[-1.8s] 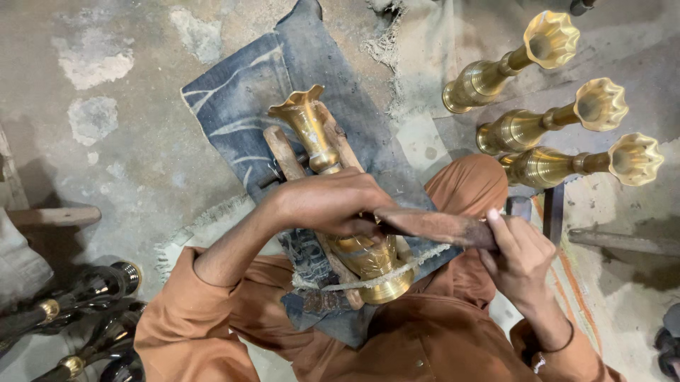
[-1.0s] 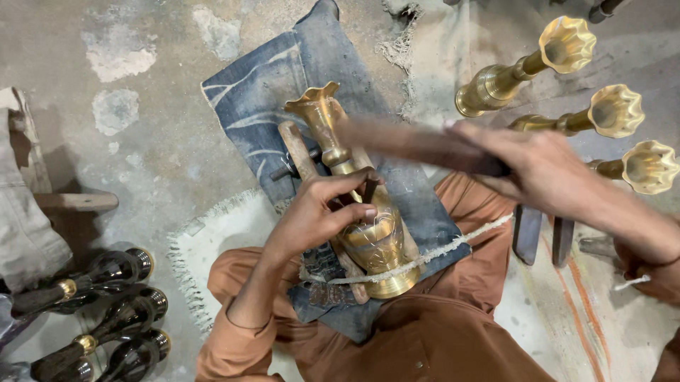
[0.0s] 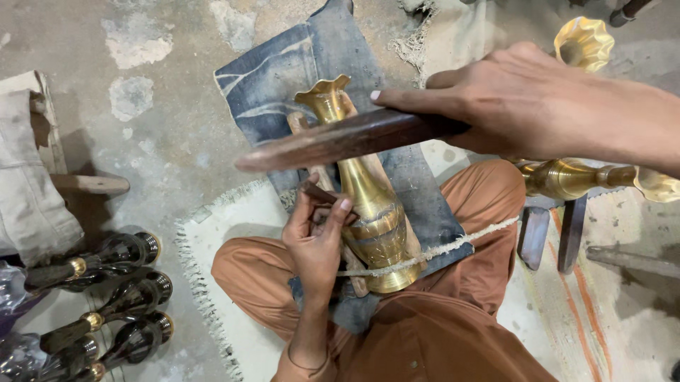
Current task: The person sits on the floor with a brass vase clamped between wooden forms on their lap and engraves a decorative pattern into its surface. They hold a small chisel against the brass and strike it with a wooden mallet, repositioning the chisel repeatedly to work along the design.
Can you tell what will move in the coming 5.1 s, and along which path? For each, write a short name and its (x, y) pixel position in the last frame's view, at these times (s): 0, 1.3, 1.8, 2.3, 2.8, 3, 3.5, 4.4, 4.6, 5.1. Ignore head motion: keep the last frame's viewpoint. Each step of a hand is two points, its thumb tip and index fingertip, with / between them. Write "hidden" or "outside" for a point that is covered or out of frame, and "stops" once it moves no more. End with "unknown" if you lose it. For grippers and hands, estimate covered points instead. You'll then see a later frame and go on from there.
dark wooden mallet stick: (367, 135) (390, 111) (536, 156) (495, 225) (474, 223) (471, 217) (524, 126) (451, 137) (441, 137) (391, 87)
small chisel: (325, 198) (347, 192) (391, 188) (413, 217) (410, 215) (408, 213) (394, 192) (354, 188) stops
left hand: (346, 198)/(334, 185) (362, 201)/(351, 180) (392, 212)/(403, 165) (397, 234)/(437, 212) (393, 233)/(427, 210) (396, 231)/(421, 206) (392, 214)/(404, 177) (367, 198)/(357, 168) (366, 198)/(356, 179) (369, 202)/(353, 176)
right hand: (454, 127)/(390, 86) (482, 148)/(431, 93) (498, 228)/(518, 179) (463, 267)/(490, 243) (474, 251)/(518, 219) (483, 243)/(521, 205) (489, 206)/(509, 147) (513, 177)/(482, 111) (525, 165)/(478, 105) (451, 158)/(417, 83)

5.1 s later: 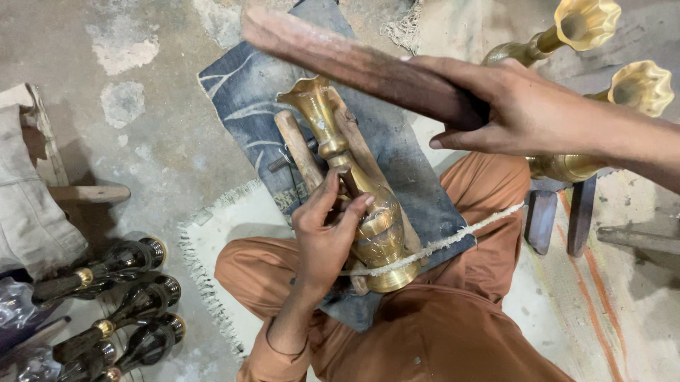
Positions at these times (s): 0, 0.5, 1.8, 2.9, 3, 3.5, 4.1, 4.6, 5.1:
dark wooden mallet stick: (382, 76) (446, 144) (511, 242) (523, 228) (523, 199) (458, 154) (363, 110) (449, 149) (509, 89)
small chisel: (352, 187) (376, 182) (403, 230) (384, 195) (360, 178) (342, 193) (343, 197) (368, 184) (384, 191)
left hand: (367, 197)/(350, 172) (385, 200)/(378, 162) (386, 241)/(423, 224) (386, 209)/(403, 188) (371, 198)/(373, 171) (361, 201)/(347, 199) (365, 201)/(349, 183) (380, 204)/(371, 180) (390, 212)/(389, 185)
right hand: (449, 147)/(410, 71) (483, 165)/(466, 90) (494, 242)/(538, 219) (491, 227)/(530, 210) (498, 219)/(535, 189) (549, 169)/(500, 125) (472, 139)/(396, 85) (512, 172)/(488, 109) (497, 183)/(501, 119)

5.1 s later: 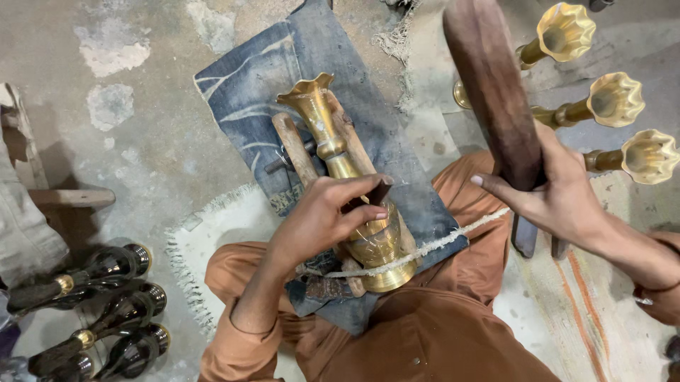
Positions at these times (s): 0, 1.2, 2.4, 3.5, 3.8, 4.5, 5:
dark wooden mallet stick: (496, 98) (467, 170) (436, 58) (370, 150) (325, 162) (330, 167) (388, 181)
small chisel: (378, 194) (384, 208) (359, 187) (334, 210) (335, 218) (335, 223) (338, 227)
left hand: (384, 214)/(383, 188) (384, 224)/(389, 200) (368, 204)/(365, 191) (353, 212)/(346, 207) (351, 216)/(339, 214) (353, 221)/(342, 220) (353, 223)/(338, 212)
right hand: (485, 188)/(489, 125) (496, 202)/(507, 139) (483, 141)/(452, 73) (404, 118)/(325, 106) (403, 120)/(294, 93) (411, 120)/(321, 124) (458, 158)/(372, 130)

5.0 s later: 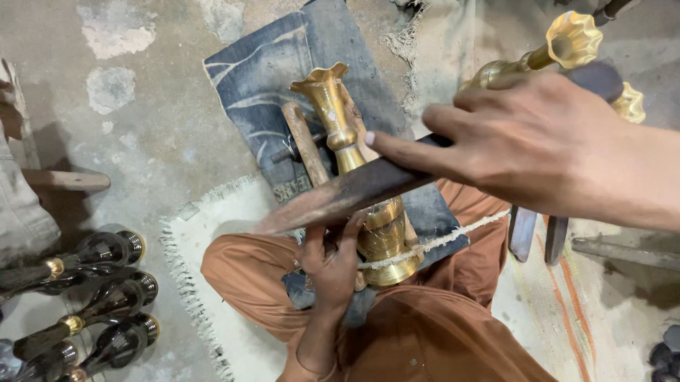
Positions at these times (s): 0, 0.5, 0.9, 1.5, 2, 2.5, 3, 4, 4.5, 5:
dark wooden mallet stick: (393, 176) (494, 194) (521, 194) (581, 138) (485, 213) (463, 133) (417, 174) (380, 159) (399, 157) (492, 162)
small chisel: (338, 222) (378, 195) (400, 203) (399, 207) (385, 208) (373, 209) (338, 226) (352, 210) (356, 215) (355, 200)
left hand: (353, 219)/(339, 207) (384, 213)/(383, 179) (396, 222)/(417, 187) (392, 224)/(398, 198) (394, 229)/(409, 217) (381, 218)/(375, 201) (360, 221)/(346, 217) (371, 216)/(360, 209) (373, 217)/(360, 212) (373, 215)/(360, 181)
right hand: (463, 157)/(381, 124) (533, 227)/(533, 176) (557, 224)/(584, 176) (527, 212)/(556, 167) (520, 217)/(537, 186) (498, 187)/(468, 127) (522, 158)/(463, 114) (482, 143)/(422, 101) (505, 159)/(458, 96) (551, 182)/(544, 128)

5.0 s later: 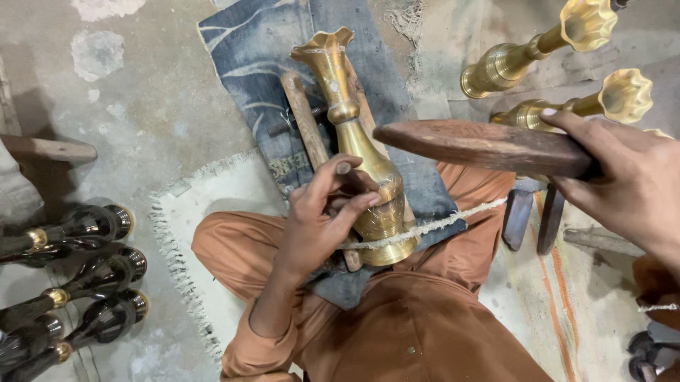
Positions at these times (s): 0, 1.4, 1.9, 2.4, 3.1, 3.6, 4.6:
dark wooden mallet stick: (494, 147) (518, 158) (423, 159) (411, 149) (413, 148) (386, 136) (455, 131)
small chisel: (353, 180) (394, 198) (370, 201) (346, 203) (339, 201) (349, 196) (368, 191)
left hand: (371, 196)/(359, 162) (373, 213)/(394, 194) (369, 201)/(359, 192) (367, 203)/(354, 189) (357, 198)/(341, 191) (367, 202)/(348, 184) (371, 202)/(371, 180)
right hand: (551, 170)/(550, 114) (531, 179)/(539, 129) (502, 133)/(461, 87) (470, 134)/(427, 67) (506, 134)/(448, 78) (495, 143)/(444, 69) (496, 161)/(491, 98)

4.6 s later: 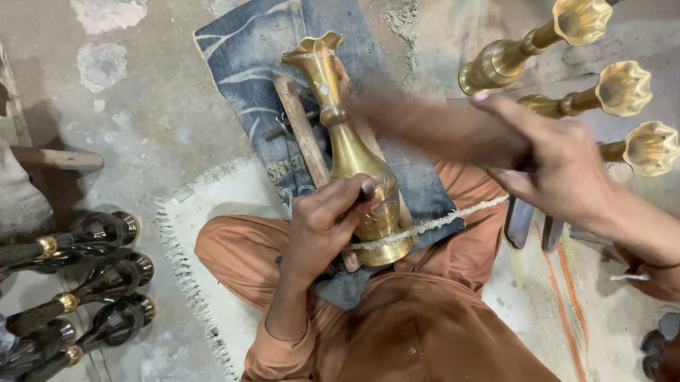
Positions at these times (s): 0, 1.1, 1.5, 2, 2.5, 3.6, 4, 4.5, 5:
dark wooden mallet stick: (452, 129) (491, 186) (491, 191) (483, 184) (482, 169) (504, 224) (566, 254) (564, 249) (481, 229)
small chisel: (365, 192) (291, 130) (292, 117) (267, 150) (204, 228) (427, 208) (424, 217) (424, 218) (418, 211)
left hand: (370, 203)/(368, 181) (314, 136)/(311, 133) (329, 123)/(311, 123) (288, 145)/(283, 153) (222, 225)/(210, 230) (401, 230)/(458, 213) (396, 232)/(458, 221) (396, 232)/(457, 220) (395, 226)/(443, 210)
right hand: (495, 158)/(486, 95) (459, 236)/(471, 211) (460, 237)/(474, 233) (458, 231)/(469, 221) (463, 222)/(471, 209) (474, 260)/(514, 232) (489, 259)/(531, 253) (495, 245)/(552, 247) (482, 236)/(531, 226)

